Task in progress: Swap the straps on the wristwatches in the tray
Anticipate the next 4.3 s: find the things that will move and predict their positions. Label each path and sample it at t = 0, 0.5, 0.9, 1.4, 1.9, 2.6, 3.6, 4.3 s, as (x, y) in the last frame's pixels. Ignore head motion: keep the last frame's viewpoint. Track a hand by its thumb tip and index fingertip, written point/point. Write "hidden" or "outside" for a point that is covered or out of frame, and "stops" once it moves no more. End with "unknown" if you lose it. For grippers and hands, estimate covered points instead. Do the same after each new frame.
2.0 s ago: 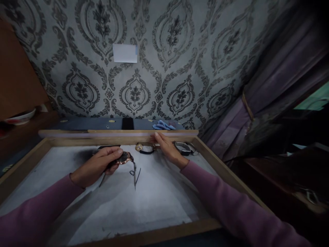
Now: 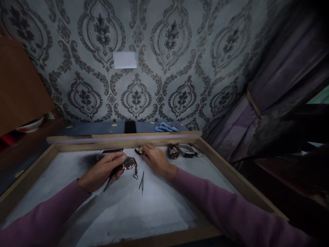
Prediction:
rose-gold watch with brown strap: (129, 163) (129, 163) (129, 164) (119, 167) (132, 164) stops
gold watch with black strap: (140, 151) (140, 151) (137, 153) (135, 156) (139, 154) (140, 153) (142, 151) (145, 152)
left hand: (129, 155)/(129, 166) (128, 155)/(129, 165) (130, 155)/(128, 166) (127, 155)/(123, 157) (135, 160)/(133, 155) (139, 159)/(134, 154) (143, 152)/(136, 152) (137, 155)/(144, 152)
right hand: (143, 153)/(142, 153) (143, 147)/(143, 147) (141, 146)/(140, 145) (140, 155)/(140, 151) (144, 156)/(139, 155) (145, 155)/(140, 154) (150, 157)/(147, 160) (146, 160)/(141, 161)

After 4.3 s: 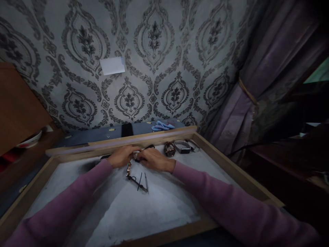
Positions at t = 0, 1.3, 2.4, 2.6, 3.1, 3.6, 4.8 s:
left hand: (134, 157)/(140, 154) (135, 159)/(141, 156) (134, 156)/(134, 154) (135, 156)/(138, 154) (133, 157)/(137, 152) (135, 160)/(136, 155) (132, 162)/(126, 163)
right hand: (142, 161)/(138, 162) (144, 160)/(141, 162) (143, 159)/(140, 161) (143, 158)/(140, 159) (144, 156)/(141, 157) (148, 145)/(147, 140) (145, 158)/(146, 161)

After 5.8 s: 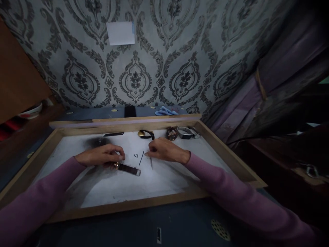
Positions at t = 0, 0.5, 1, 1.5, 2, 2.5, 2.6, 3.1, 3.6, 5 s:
rose-gold watch with brown strap: (116, 165) (118, 163) (124, 160) (132, 155) (128, 154) (128, 155) (127, 155) (127, 155) (129, 151) (134, 160)
thin silver spring bar tool: (151, 163) (146, 158) (141, 154) (141, 153) (141, 153) (141, 153) (141, 153) (142, 150) (143, 145) (141, 153)
left hand: (127, 159)/(124, 162) (125, 163)/(125, 159) (129, 166)/(126, 163) (135, 164)/(132, 160) (133, 166)/(131, 162) (133, 166)/(131, 162) (133, 165)/(131, 162) (131, 166)/(131, 161) (132, 159)/(136, 153) (133, 161)/(128, 164)
right hand: (148, 154)/(153, 156) (153, 158)/(152, 160) (142, 154)/(138, 154) (140, 153)/(143, 159) (140, 153)/(144, 159) (140, 154)/(143, 160) (140, 153)/(143, 159) (140, 150)/(145, 157) (140, 146)/(143, 152) (139, 156)/(137, 157)

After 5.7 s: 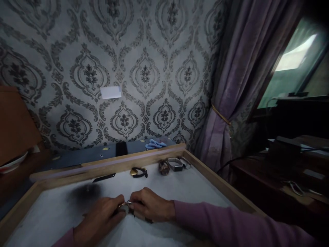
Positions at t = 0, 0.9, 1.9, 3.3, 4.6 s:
left hand: (123, 212)/(122, 214) (125, 212)/(118, 219) (125, 212)/(118, 218) (126, 205)/(121, 212) (126, 207)/(123, 213)
right hand: (132, 207)/(131, 213) (131, 197)/(132, 205) (132, 194)/(136, 202) (139, 201)/(134, 208) (138, 201)/(136, 210)

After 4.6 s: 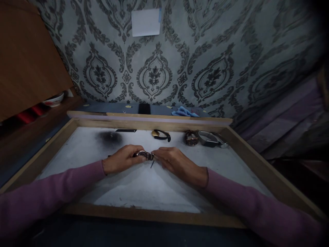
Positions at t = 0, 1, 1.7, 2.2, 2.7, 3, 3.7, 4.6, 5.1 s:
thin silver spring bar tool: (154, 154) (154, 154) (154, 156) hidden hidden hidden (157, 154) (160, 156) (162, 154)
right hand: (160, 158)/(156, 164) (155, 156)/(156, 165) (155, 154)/(157, 162) (160, 155)/(160, 162) (162, 156)/(159, 160) (161, 157)/(159, 162) (162, 151)/(160, 156) (155, 158)/(152, 156) (160, 158)/(156, 155)

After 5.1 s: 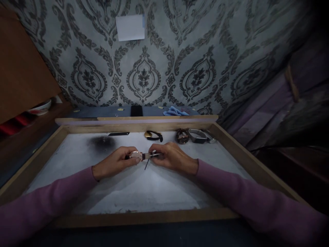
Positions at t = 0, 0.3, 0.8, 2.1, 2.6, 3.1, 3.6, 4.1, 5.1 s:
thin silver spring bar tool: (155, 154) (154, 144) (151, 147) (150, 154) stops
right hand: (153, 159)/(149, 156) (155, 146)/(151, 146) (151, 148)/(153, 153) (151, 154)/(157, 161) (151, 155)/(158, 162) (152, 156)/(159, 161) (151, 157)/(159, 163) (151, 156)/(158, 162) (150, 156)/(155, 161)

